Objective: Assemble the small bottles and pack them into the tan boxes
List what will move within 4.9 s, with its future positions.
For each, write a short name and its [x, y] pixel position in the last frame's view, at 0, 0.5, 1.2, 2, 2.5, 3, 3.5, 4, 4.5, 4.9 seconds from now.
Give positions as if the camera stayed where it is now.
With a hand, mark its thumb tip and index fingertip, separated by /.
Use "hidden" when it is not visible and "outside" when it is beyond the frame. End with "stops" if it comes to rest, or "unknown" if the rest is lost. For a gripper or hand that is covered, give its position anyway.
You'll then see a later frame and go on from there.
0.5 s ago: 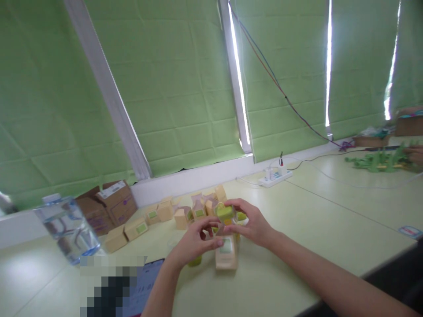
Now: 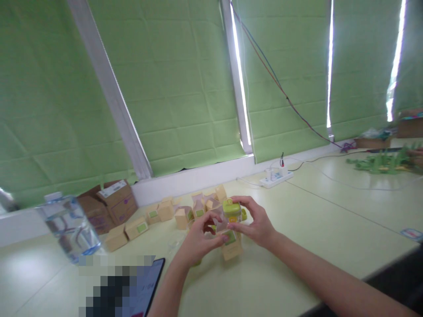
small clear bottle with green lid: [232, 213] [232, 216] [233, 221] [231, 227] hidden hidden hidden hidden hidden hidden
tan box with green label: [231, 244] [233, 247] [233, 244] [231, 240] [238, 247] stops
left hand: [229, 237]/[222, 225] [234, 240]/[225, 225] [232, 237]/[221, 223] [231, 234]/[221, 217] [233, 235]/[234, 235] [232, 232]/[228, 223] [233, 229]/[234, 227] [231, 230]/[232, 229] [234, 235]/[231, 238] [235, 236]/[228, 248]
right hand: [230, 228]/[234, 203] [230, 227]/[234, 203] [227, 230]/[231, 209] [233, 215]/[231, 205] [231, 220]/[227, 214] [228, 230]/[224, 216] [230, 234]/[224, 221] [234, 226]/[226, 222] [234, 240]/[224, 225] [233, 240]/[224, 228]

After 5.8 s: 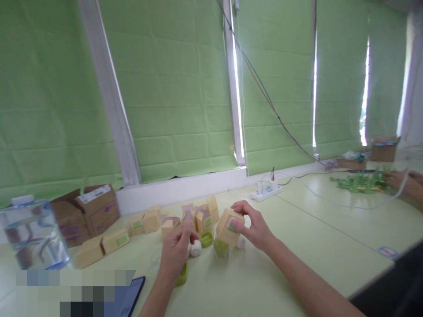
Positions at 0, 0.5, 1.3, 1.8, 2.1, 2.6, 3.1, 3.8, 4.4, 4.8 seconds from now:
tan box with green label: [230, 227] [245, 217] [248, 215] stops
small clear bottle with green lid: [221, 248] [221, 248] [219, 263] [223, 260] [225, 258] [229, 239] [232, 232] [226, 237] [223, 235] [222, 245]
tan box with green label: [204, 221] [204, 221] [204, 221] [207, 218] [205, 218] [202, 219] [209, 213] [220, 262] [225, 259] [224, 255]
left hand: [192, 224]/[196, 241] [198, 229]/[198, 247] [204, 233]/[205, 242] [202, 220]/[203, 209] [203, 218]/[202, 211] [200, 219]/[198, 211] [207, 216]/[206, 208] [213, 256]/[211, 248] [216, 261]/[215, 249] [214, 257]/[214, 243]
right hand: [232, 222]/[233, 213] [245, 217]/[243, 208] [218, 272]/[215, 251] [226, 287]/[216, 253] [228, 289]/[217, 254] [222, 265]/[223, 233] [222, 251]/[227, 225] [216, 254]/[223, 230] [215, 256]/[217, 224] [221, 232]/[222, 229]

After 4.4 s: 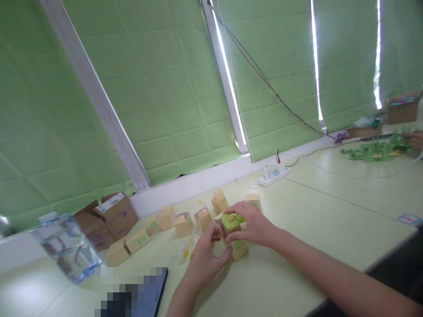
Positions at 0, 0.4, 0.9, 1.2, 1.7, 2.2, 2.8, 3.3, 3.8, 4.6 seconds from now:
small clear bottle with green lid: [232, 225] [232, 234] hidden hidden hidden hidden hidden hidden hidden hidden
tan box with green label: [237, 247] [235, 243] [234, 243] [233, 245] [233, 244] [233, 244] [233, 243] [233, 243] [234, 228] [267, 204]
left hand: [229, 248]/[226, 238] [227, 246]/[225, 233] [226, 235]/[227, 236] [223, 234]/[213, 214] [224, 233]/[226, 230] [225, 234]/[228, 233] [227, 237]/[229, 240] [226, 234]/[228, 239] [216, 231]/[217, 237] [215, 231]/[213, 241]
right hand: [227, 244]/[225, 215] [229, 222]/[230, 219] [233, 228]/[227, 230] [232, 230]/[229, 231] [234, 217]/[233, 219] [230, 229]/[227, 229] [229, 231]/[228, 226] [230, 234]/[230, 235] [234, 232]/[229, 215] [266, 194]/[263, 187]

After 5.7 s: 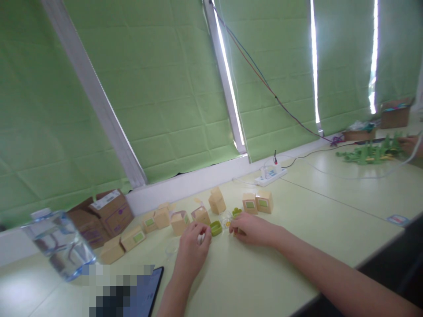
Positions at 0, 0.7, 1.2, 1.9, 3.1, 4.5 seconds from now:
green bottle lid: [215, 228] [215, 228] [217, 230] [218, 230] [216, 227] [225, 232]
small yellow loop: [231, 225] [230, 224] [232, 222] [232, 223] [226, 217] hidden
left hand: [210, 230]/[210, 237] [217, 242]/[222, 231] [216, 240]/[221, 239] [214, 238]/[219, 235] [217, 235]/[219, 230] [225, 239]/[222, 220]
right hand: [240, 234]/[233, 235] [233, 226]/[229, 225] [232, 227]/[229, 228] [234, 226]/[231, 227] [229, 220]/[225, 216] [230, 236]/[226, 233]

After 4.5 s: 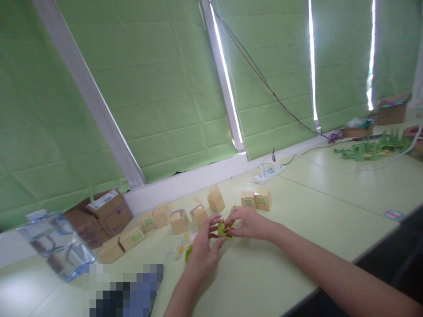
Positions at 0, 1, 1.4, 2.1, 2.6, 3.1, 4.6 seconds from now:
left hand: [224, 237]/[221, 219] [224, 244]/[224, 224] [222, 236]/[222, 221] [221, 231]/[214, 216] [216, 224]/[216, 220] [226, 231]/[225, 237] [225, 235]/[223, 248]
right hand: [228, 234]/[224, 231] [228, 239]/[225, 238] [225, 236]/[224, 238] [226, 245]/[216, 216] [226, 247]/[221, 219] [227, 250]/[220, 224] [229, 247]/[222, 227]

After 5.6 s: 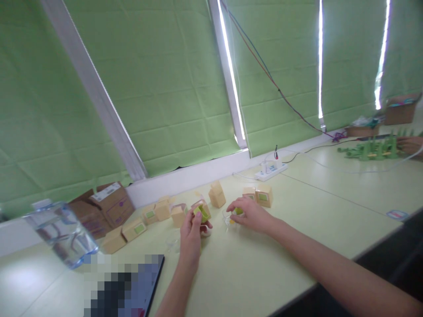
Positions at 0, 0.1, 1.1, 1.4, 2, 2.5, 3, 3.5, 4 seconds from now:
green bottle lid: [203, 213] [203, 213] [208, 217] [217, 220] [218, 218] [218, 219] [217, 221] [220, 224] [220, 225]
white rounded bottle insert: hidden hidden [242, 217] [231, 211] [226, 216] [225, 216] [225, 219] stops
left hand: [201, 212]/[204, 208] [202, 212]/[205, 208] [208, 215]/[211, 209] [220, 222]/[217, 210] [225, 227]/[220, 211] [225, 227]/[221, 211] [225, 226]/[221, 211] [224, 227]/[225, 214] [224, 227]/[223, 216]
right hand: [233, 217]/[230, 213] [232, 219]/[229, 212] [240, 223]/[242, 218] [229, 217]/[227, 207] [226, 223]/[225, 212] [226, 224]/[225, 214] [225, 227]/[223, 218] stops

